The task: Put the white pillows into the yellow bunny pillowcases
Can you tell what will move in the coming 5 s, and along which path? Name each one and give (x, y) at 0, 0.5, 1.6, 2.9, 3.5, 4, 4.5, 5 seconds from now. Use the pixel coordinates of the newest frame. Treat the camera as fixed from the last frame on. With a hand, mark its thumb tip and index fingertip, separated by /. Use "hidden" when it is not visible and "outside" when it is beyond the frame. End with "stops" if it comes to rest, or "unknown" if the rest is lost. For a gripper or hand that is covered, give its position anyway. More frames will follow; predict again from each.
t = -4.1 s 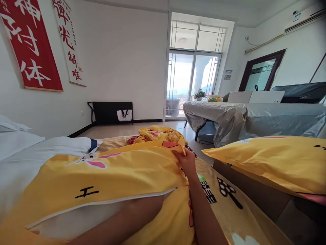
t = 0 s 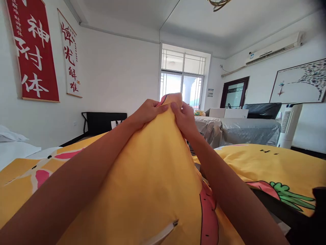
yellow bunny pillowcase: (132, 184) (135, 183) (124, 178) (130, 188) (109, 177) (93, 189) (98, 177) (101, 173)
white pillow: (160, 235) (143, 227) (138, 214) (179, 228) (143, 224) (101, 236) (110, 207) (109, 201)
left hand: (169, 107)/(165, 113) (165, 112)/(164, 116) (157, 110)/(149, 114) (140, 153)/(133, 160) (120, 132)/(102, 141) (118, 143)/(110, 152) (102, 138)/(95, 148) (105, 141)/(99, 149)
right hand: (171, 103)/(173, 110) (177, 151)/(175, 154) (184, 186)/(182, 197) (184, 133)/(184, 140) (179, 120)/(183, 129) (165, 179)/(160, 176) (156, 190)/(153, 187) (161, 171)/(160, 172)

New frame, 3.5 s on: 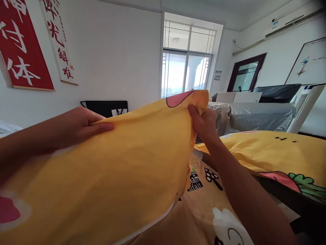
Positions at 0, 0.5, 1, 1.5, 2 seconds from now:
yellow bunny pillowcase: (102, 174) (90, 181) (97, 168) (100, 163) (96, 165)
white pillow: (145, 229) (101, 229) (111, 197) (110, 190) (122, 193)
left hand: (113, 120)/(92, 131) (113, 132)/(107, 143) (96, 127)/(90, 138) (102, 129)/(96, 139) (106, 135)/(94, 142)
right hand: (189, 103)/(193, 115) (168, 169)/(163, 165) (158, 178)/(156, 174) (164, 159)/(162, 160) (144, 199)/(145, 190)

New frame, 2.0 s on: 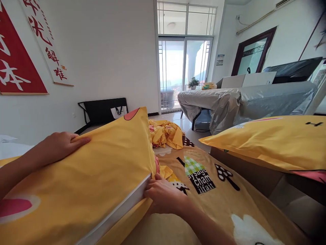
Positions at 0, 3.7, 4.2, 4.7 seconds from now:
yellow bunny pillowcase: (81, 180) (77, 200) (74, 197) (78, 203)
white pillow: (117, 212) (97, 229) (84, 228) (96, 229)
right hand: (146, 214)/(147, 201) (165, 183)/(166, 186) (166, 181)/(163, 183) (163, 174)/(166, 174)

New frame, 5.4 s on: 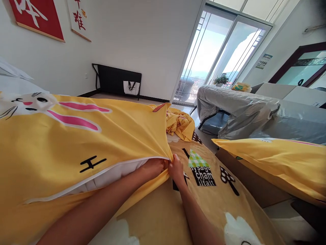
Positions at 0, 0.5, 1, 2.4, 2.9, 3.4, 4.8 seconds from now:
white pillow: (99, 180) (98, 178) (97, 178) (109, 179) (113, 179) (114, 178) (96, 172)
left hand: (164, 166)/(168, 166) (165, 168)/(168, 171) (165, 170)/(167, 174) (166, 162)/(168, 164) (169, 162)/(171, 160) (167, 162)/(171, 160) (173, 164)/(173, 161)
right hand: (171, 163)/(171, 161) (171, 163)/(170, 161) (171, 164)/(168, 163) (169, 163)/(168, 162) (168, 160)/(166, 165) (168, 159)/(164, 161) (170, 164)/(170, 165)

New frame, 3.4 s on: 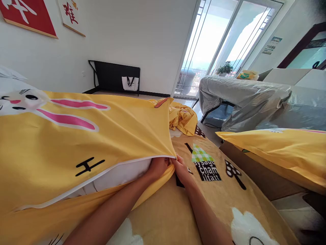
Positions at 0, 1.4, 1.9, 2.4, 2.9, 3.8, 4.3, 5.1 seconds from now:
yellow bunny pillowcase: (87, 153) (84, 153) (86, 153) (88, 154) (89, 154) (91, 155) (92, 157) (94, 157)
white pillow: (115, 177) (95, 172) (86, 157) (74, 160) (80, 158) (88, 155) (89, 157) (91, 158)
left hand: (169, 159)/(173, 156) (175, 161)/(175, 157) (169, 144)/(172, 146) (157, 152)/(148, 151) (156, 154)/(153, 157) (136, 188)/(146, 177) (168, 185)/(166, 182) (174, 201)/(170, 196)
right hand: (170, 155)/(166, 158) (172, 160)/(172, 161) (174, 161)/(174, 161) (182, 169)/(183, 167) (179, 159)/(176, 158) (176, 161)/(175, 163) (174, 157)/(172, 158) (171, 155)/(170, 159)

